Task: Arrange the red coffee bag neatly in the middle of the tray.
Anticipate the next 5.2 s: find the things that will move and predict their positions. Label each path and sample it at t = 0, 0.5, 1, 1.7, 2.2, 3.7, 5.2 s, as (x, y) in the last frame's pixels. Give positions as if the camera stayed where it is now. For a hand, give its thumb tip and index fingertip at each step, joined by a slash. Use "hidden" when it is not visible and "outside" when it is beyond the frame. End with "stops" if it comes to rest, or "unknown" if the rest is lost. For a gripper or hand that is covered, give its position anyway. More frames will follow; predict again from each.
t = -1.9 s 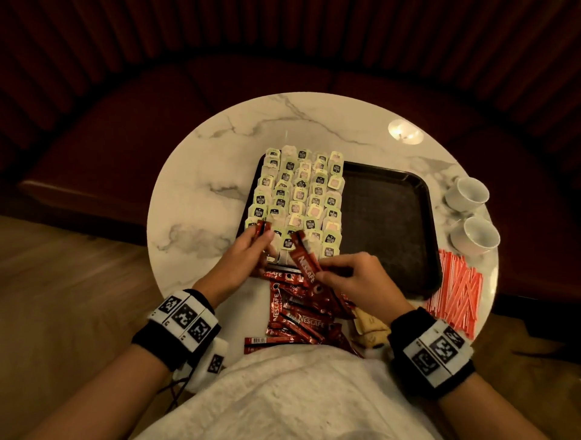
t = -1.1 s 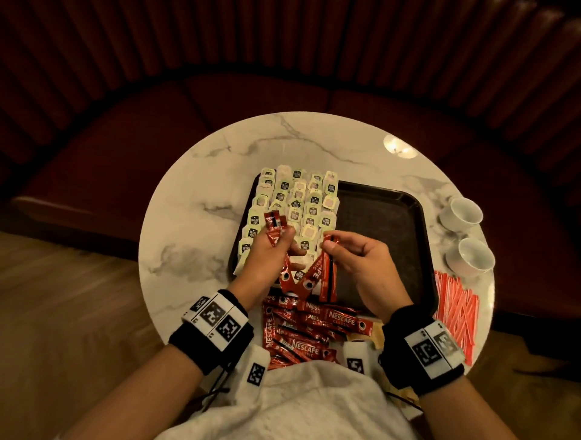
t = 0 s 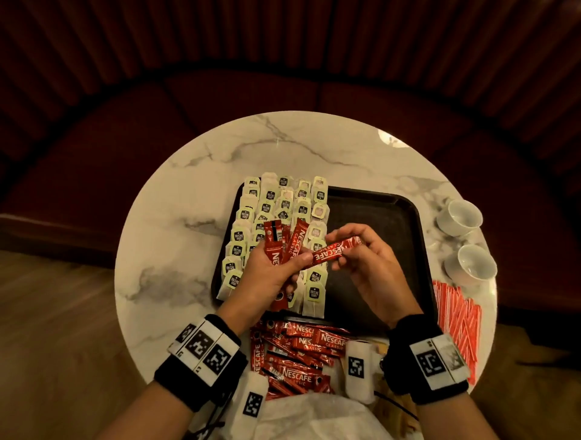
red Nescafe sachet: (335, 250) (334, 231) (354, 197) (345, 200) stops
red Nescafe sachet: (298, 240) (295, 242) (277, 249) (271, 248) (300, 250) (346, 209) (344, 206)
red Nescafe sachet: (274, 245) (274, 247) (257, 254) (250, 252) (278, 257) (256, 256) (267, 261)
left hand: (309, 254)/(302, 249) (307, 253)/(296, 249) (274, 239)/(280, 251) (266, 237)/(279, 253) (292, 241)/(298, 239) (276, 240)/(277, 249) (296, 246)/(292, 251)
right hand: (344, 249)/(336, 234) (328, 245)/(319, 235) (363, 195)/(365, 196) (360, 184)/(366, 191) (302, 238)/(297, 239) (359, 211)/(365, 207) (325, 258)/(316, 252)

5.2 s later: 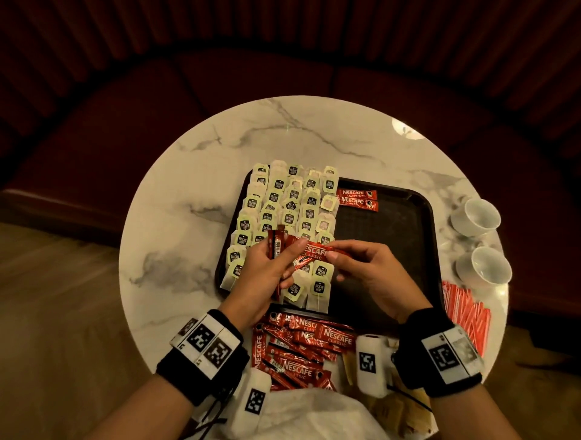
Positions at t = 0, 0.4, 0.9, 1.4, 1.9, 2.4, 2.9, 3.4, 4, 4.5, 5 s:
red Nescafe sachet: (310, 249) (359, 219) (358, 209) (353, 208) (351, 208) (358, 210) stops
red Nescafe sachet: (300, 262) (306, 257) (306, 255) (306, 254) (306, 253) (301, 258) (301, 260) (307, 235) (308, 243) (363, 220) (356, 216)
red Nescafe sachet: (278, 252) (270, 247) (269, 250) (266, 251) (263, 251) (261, 251) (259, 252) (261, 252) (268, 250) (264, 266) (272, 264)
red Nescafe sachet: (272, 254) (266, 251) (263, 254) (261, 255) (258, 254) (256, 255) (254, 255) (256, 256) (262, 254) (261, 269) (263, 270)
left hand: (304, 240)/(299, 244) (294, 240)/(292, 240) (291, 243)/(290, 246) (288, 245)/(287, 247) (285, 246)/(284, 249) (283, 244)/(282, 247) (280, 244)/(279, 247) (281, 235)/(286, 243) (293, 241)/(287, 230) (268, 233)/(277, 241) (271, 238)/(285, 240)
right hand: (333, 254)/(324, 247) (380, 227)/(382, 217) (373, 211)/(377, 207) (358, 204)/(354, 191) (354, 207)/(355, 192) (313, 242)/(317, 243) (315, 251)/(320, 248) (335, 237)/(332, 233) (341, 250)/(338, 241) (382, 226)/(381, 222) (367, 218)/(371, 210)

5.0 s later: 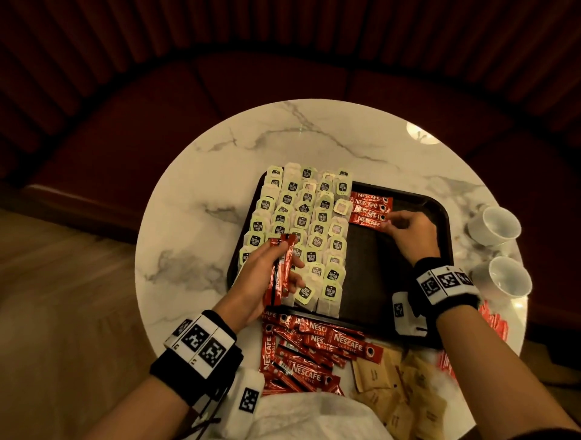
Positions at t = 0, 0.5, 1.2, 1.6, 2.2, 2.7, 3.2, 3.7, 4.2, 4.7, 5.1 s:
red Nescafe sachet: (284, 267) (303, 254) (327, 258) (337, 256) (326, 253) (379, 227) (372, 228) stops
red Nescafe sachet: (275, 272) (289, 272) (288, 259) (294, 262) (282, 254) (281, 276) (286, 288) (290, 288) (309, 262) (322, 256) (309, 248)
left hand: (284, 241)/(298, 243) (292, 242)/(310, 234) (319, 264)/(320, 249) (327, 264)/(315, 262) (316, 253)/(310, 246) (302, 246)/(310, 253) (296, 241)/(315, 259) (292, 237)/(311, 252) (300, 240)/(299, 236) (326, 262)/(330, 254) (312, 250)/(305, 235)
right hand: (381, 223)/(385, 216) (305, 272)/(298, 268) (354, 245)/(351, 223) (332, 262)/(325, 254) (343, 259)/(340, 245) (397, 234)/(400, 228) (385, 232)/(394, 233) (384, 226)/(395, 223) (315, 276)/(314, 264) (338, 234)/(319, 239) (329, 265)/(325, 254)

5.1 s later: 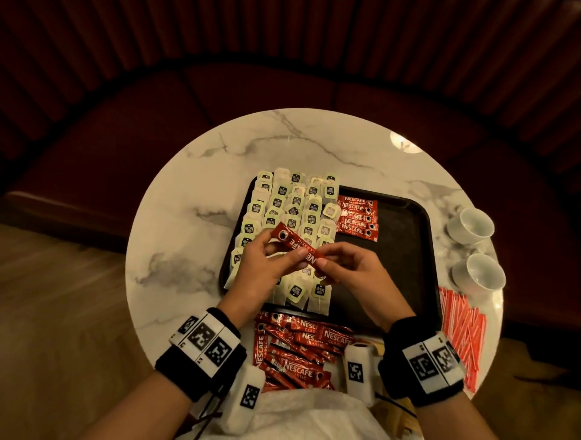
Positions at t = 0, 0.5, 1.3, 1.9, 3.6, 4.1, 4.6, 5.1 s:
red Nescafe sachet: (300, 247) (319, 260) (363, 249) hidden (358, 244) stops
red Nescafe sachet: hidden hidden (249, 392) (249, 392) hidden (265, 293) (280, 278) (280, 250)
left hand: (302, 248)/(295, 234) (313, 256)/(308, 239) (287, 285)/(287, 287) unknown
right hand: (319, 262)/(315, 252) (321, 259)/(318, 253) (379, 249)/(378, 248) unknown

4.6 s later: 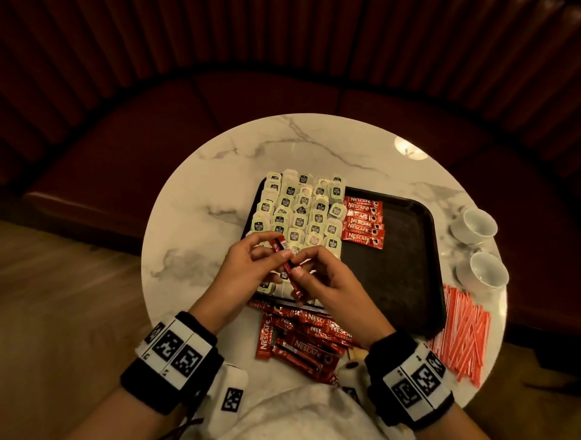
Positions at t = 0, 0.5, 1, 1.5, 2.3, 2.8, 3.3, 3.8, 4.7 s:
red Nescafe sachet: (290, 268) (291, 241) (289, 260) (311, 249) (318, 263) (362, 254) (360, 248) stops
bunch of red Nescafe sachets: hidden hidden hidden hidden hidden hidden hidden (265, 324) (282, 272)
left hand: (287, 251)/(283, 232) (291, 244)/(276, 219) (291, 245)/(304, 244) (304, 255)/(307, 246) (303, 254)/(305, 248) (285, 313)/(275, 323) (280, 331)/(261, 332) (251, 339)/(251, 331) (309, 279)/(320, 283)
right hand: (294, 270)/(293, 265) (293, 260)/(303, 246) (313, 247)/(304, 235) (330, 252)/(329, 242) (331, 281)/(323, 271) (378, 255)/(376, 251) (369, 242)/(374, 242) (295, 371)/(298, 333) (285, 304)/(281, 300)

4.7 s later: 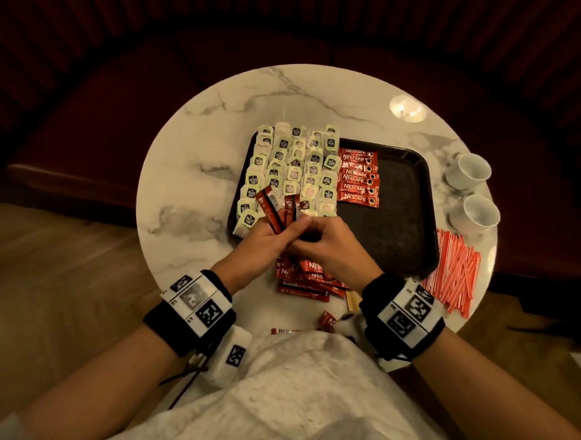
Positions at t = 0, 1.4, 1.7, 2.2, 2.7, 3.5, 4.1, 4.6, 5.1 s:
red Nescafe sachet: hidden (348, 293) (359, 262) (339, 209) (322, 195) (355, 205) (357, 193) stops
bunch of red Nescafe sachets: (280, 213) (301, 314) (298, 293) (297, 214) (283, 194) (281, 197) (280, 191) (279, 189) (296, 194)
red Nescafe sachet: hidden hidden hidden hidden hidden hidden hidden (312, 213) (331, 189)
left hand: (307, 218)/(318, 222) (298, 319)/(305, 294) (291, 303)/(300, 283) (306, 223)/(309, 205) (303, 197)/(290, 178) (297, 203)/(292, 196) (297, 193)/(298, 200) (295, 192)/(299, 192) (313, 198)/(307, 191)
right hand: (284, 244)/(281, 240) (340, 298)/(346, 295) (352, 262)/(344, 262) (338, 215)/(325, 214) (326, 207)/(327, 201) (369, 203)/(372, 203) (361, 185)/(361, 187) (326, 215)/(319, 211) (340, 211)/(338, 209)

